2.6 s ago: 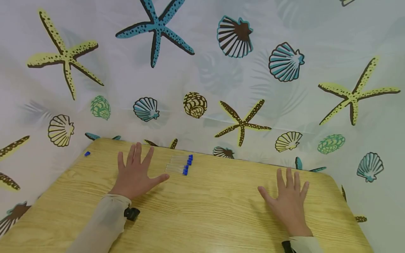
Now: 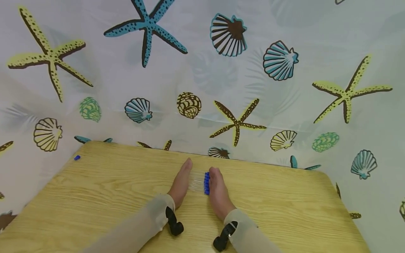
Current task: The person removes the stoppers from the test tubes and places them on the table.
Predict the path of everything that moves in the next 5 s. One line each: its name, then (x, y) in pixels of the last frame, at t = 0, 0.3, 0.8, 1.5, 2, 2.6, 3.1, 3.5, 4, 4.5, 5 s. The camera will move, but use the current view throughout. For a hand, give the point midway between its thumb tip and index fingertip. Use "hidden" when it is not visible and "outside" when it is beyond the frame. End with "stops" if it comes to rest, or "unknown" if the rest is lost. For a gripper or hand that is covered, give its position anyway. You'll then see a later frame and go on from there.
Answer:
clear test tube: (197, 191) (214, 199) (218, 205) (216, 210) stops
blue stopper: (207, 193) (224, 200) (228, 207) (229, 212) stops
clear test tube: (197, 188) (214, 196) (218, 202) (217, 206) stops
blue stopper: (207, 190) (224, 197) (228, 203) (229, 208) stops
bunch of blue-stoppered test tubes: (200, 181) (216, 186) (219, 192) (219, 197) stops
left hand: (181, 156) (196, 162) unknown
right hand: (203, 163) (217, 168) (222, 175) (223, 179) (228, 171) (237, 174) (235, 180) (233, 183) (231, 186) (226, 191) (223, 196)

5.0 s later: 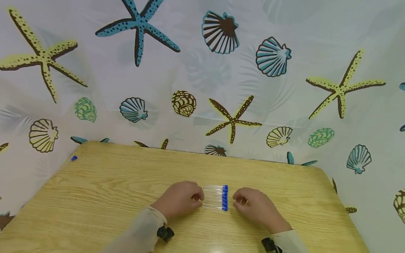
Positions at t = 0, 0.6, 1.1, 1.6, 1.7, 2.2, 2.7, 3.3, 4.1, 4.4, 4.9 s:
clear test tube: (212, 207) (212, 207) (212, 207) (214, 211) (214, 211) (216, 204) (218, 187) (218, 172) (216, 175) (218, 176) (218, 179)
blue stopper: (225, 209) (225, 209) (225, 209) (225, 213) (226, 213) (228, 207) (232, 190) (233, 174) (232, 177) (233, 178) (233, 182)
left hand: (192, 194) (192, 196) (192, 198) (192, 199) (193, 199) (196, 194) (198, 180) (196, 167) (194, 168) (195, 171) (196, 173)
right hand: (219, 194) (218, 197) (214, 201) (213, 205) (213, 205) (214, 200) (218, 185) (219, 170) (217, 173) (218, 174) (217, 177)

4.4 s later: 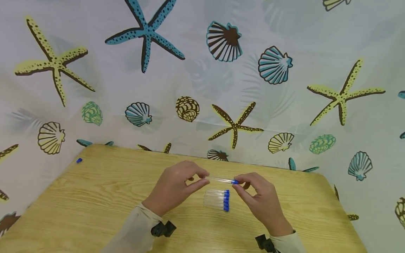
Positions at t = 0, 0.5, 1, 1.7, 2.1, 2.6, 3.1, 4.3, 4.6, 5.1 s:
clear test tube: (220, 180) (221, 183) (221, 186) (223, 188) (223, 188) (222, 187) (222, 188) (221, 187) (221, 186) (219, 192)
blue stopper: (235, 182) (235, 186) (235, 189) (236, 190) (235, 193) (234, 189) (236, 190) (234, 188) (239, 187) (247, 185)
left hand: (198, 174) (199, 176) (199, 179) (201, 183) (200, 183) (200, 182) (201, 183) (199, 182) (199, 181) (198, 186)
right hand: (220, 177) (220, 181) (221, 184) (224, 186) (223, 188) (221, 185) (222, 186) (221, 185) (224, 181) (231, 180)

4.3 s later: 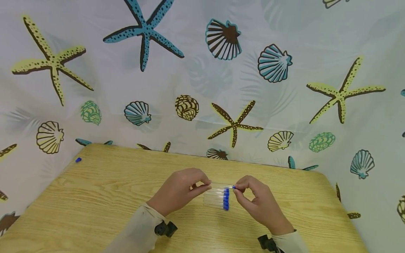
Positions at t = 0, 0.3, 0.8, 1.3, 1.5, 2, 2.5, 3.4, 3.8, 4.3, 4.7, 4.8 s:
clear test tube: (221, 186) (221, 185) (219, 190) (217, 203) (216, 207) (214, 209) stops
blue stopper: (234, 187) (239, 185) (247, 183) (255, 189) (256, 191) (257, 193) (257, 196) (257, 199) hidden hidden hidden hidden
left hand: (199, 181) (198, 180) (198, 184) (197, 196) (196, 198) (194, 201) (194, 201) (192, 192) (191, 189) (194, 194) (195, 196) (195, 197)
right hand: (221, 184) (223, 180) (230, 179) (238, 184) (239, 186) (241, 188) (241, 191) (241, 191) (237, 184) (230, 189) stops

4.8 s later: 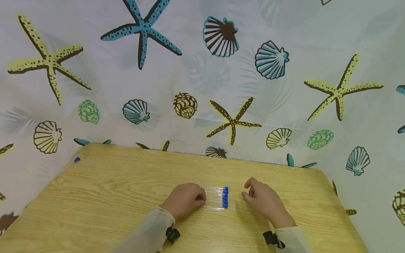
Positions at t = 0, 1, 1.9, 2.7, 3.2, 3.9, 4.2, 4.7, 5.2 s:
clear test tube: (213, 205) (214, 204) (217, 186) (219, 183) (221, 182) (220, 183) stops
blue stopper: (225, 207) (225, 206) (230, 187) (234, 185) (235, 184) (234, 185) stops
left hand: (195, 195) (194, 194) (194, 180) (196, 178) (199, 177) (199, 178) (200, 179) stops
right hand: (228, 185) (228, 188) (223, 179) (220, 178) (220, 179) (220, 181) (220, 180) (219, 184) (220, 184)

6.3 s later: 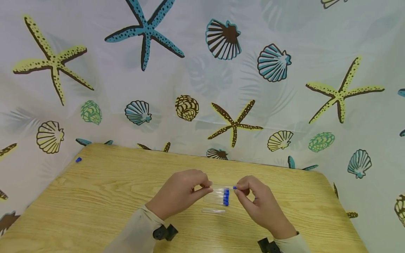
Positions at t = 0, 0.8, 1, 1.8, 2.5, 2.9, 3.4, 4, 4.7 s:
clear test tube: (222, 187) (222, 186) (222, 185) (216, 186) (212, 200) (213, 203) (214, 206) stops
blue stopper: (235, 188) (237, 188) (238, 188) (247, 186) hidden hidden (256, 205) stops
left hand: (200, 184) (200, 181) (201, 181) (196, 181) (192, 191) (193, 193) (194, 196) (193, 196) (191, 173)
right hand: (221, 184) (221, 182) (220, 182) (230, 181) (238, 192) (240, 196) (239, 198) (238, 197) (236, 184)

